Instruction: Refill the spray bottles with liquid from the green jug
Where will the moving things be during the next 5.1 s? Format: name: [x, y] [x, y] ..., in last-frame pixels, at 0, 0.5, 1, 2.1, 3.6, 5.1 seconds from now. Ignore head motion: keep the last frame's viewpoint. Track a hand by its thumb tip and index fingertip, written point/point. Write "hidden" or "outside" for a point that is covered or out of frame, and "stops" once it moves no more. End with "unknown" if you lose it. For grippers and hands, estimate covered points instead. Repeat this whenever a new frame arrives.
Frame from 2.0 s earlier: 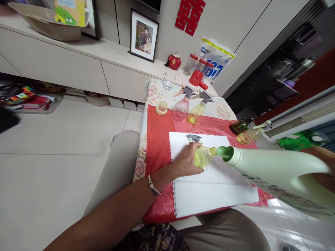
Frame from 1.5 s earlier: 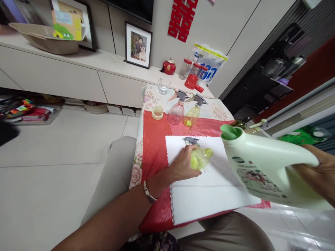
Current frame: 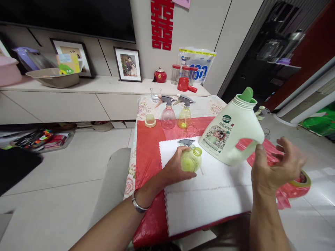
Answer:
clear yellow plastic bottle: [191, 160] [190, 160] [190, 162] [192, 162] [193, 161] [188, 167]
grey spray head with green trigger: [186, 142] [186, 142] [186, 142] [256, 127] [208, 154] [195, 147]
left hand: [196, 177]/[189, 150] [195, 176]/[189, 150] [195, 178]/[191, 151] [197, 180]/[191, 150] [206, 158]/[207, 147] [192, 156]/[191, 150]
right hand: [256, 145]/[275, 137] [201, 161]/[200, 162] [203, 161]/[203, 161] [212, 150]/[214, 147] [202, 157]/[198, 157] [194, 158]/[194, 148]

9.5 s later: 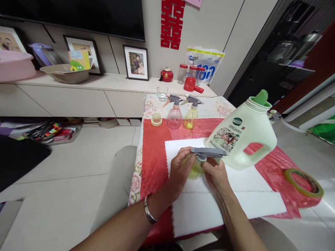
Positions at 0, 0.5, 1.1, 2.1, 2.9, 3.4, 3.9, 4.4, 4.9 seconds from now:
clear yellow plastic bottle: [196, 169] [195, 169] [195, 167] [207, 169] [315, 163] [285, 151] [269, 145] [279, 144] [279, 144]
grey spray head with green trigger: [207, 153] [208, 153] [209, 153] [242, 158] outside [312, 142] [280, 136] [287, 135] [287, 135]
left hand: [194, 156]/[197, 152] [198, 157]/[197, 153] [189, 149]/[192, 148] [199, 152]/[213, 158] [211, 168]/[213, 166] [209, 164]/[213, 162] [208, 164]/[212, 161] [210, 165]/[212, 162] [197, 155]/[199, 151]
right hand: [202, 162]/[200, 149] [201, 162]/[200, 147] [191, 176]/[193, 154] [209, 186]/[219, 142] [306, 158]/[325, 151] unknown

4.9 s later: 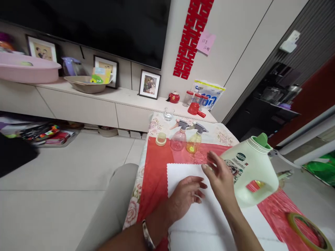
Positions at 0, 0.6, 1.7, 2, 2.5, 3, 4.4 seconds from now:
clear yellow plastic bottle: [194, 143] [193, 143] [200, 192] [198, 192] [196, 194] [200, 192] [215, 217]
grey spray head with cream trigger: [199, 128] [200, 129] [210, 173] [211, 172] [217, 181] [236, 183] [180, 170]
left hand: [202, 186]/[203, 181] [194, 179]/[195, 174] [209, 201]/[206, 178] [211, 199]/[209, 180] [209, 202]/[204, 180] [208, 204]/[204, 179] [223, 250]/[222, 204]
right hand: [204, 164]/[209, 152] [200, 130]/[203, 129] [208, 181]/[212, 166] [205, 181]/[209, 176] [206, 182]/[212, 166] [219, 184]/[221, 171] [185, 170]/[187, 168]

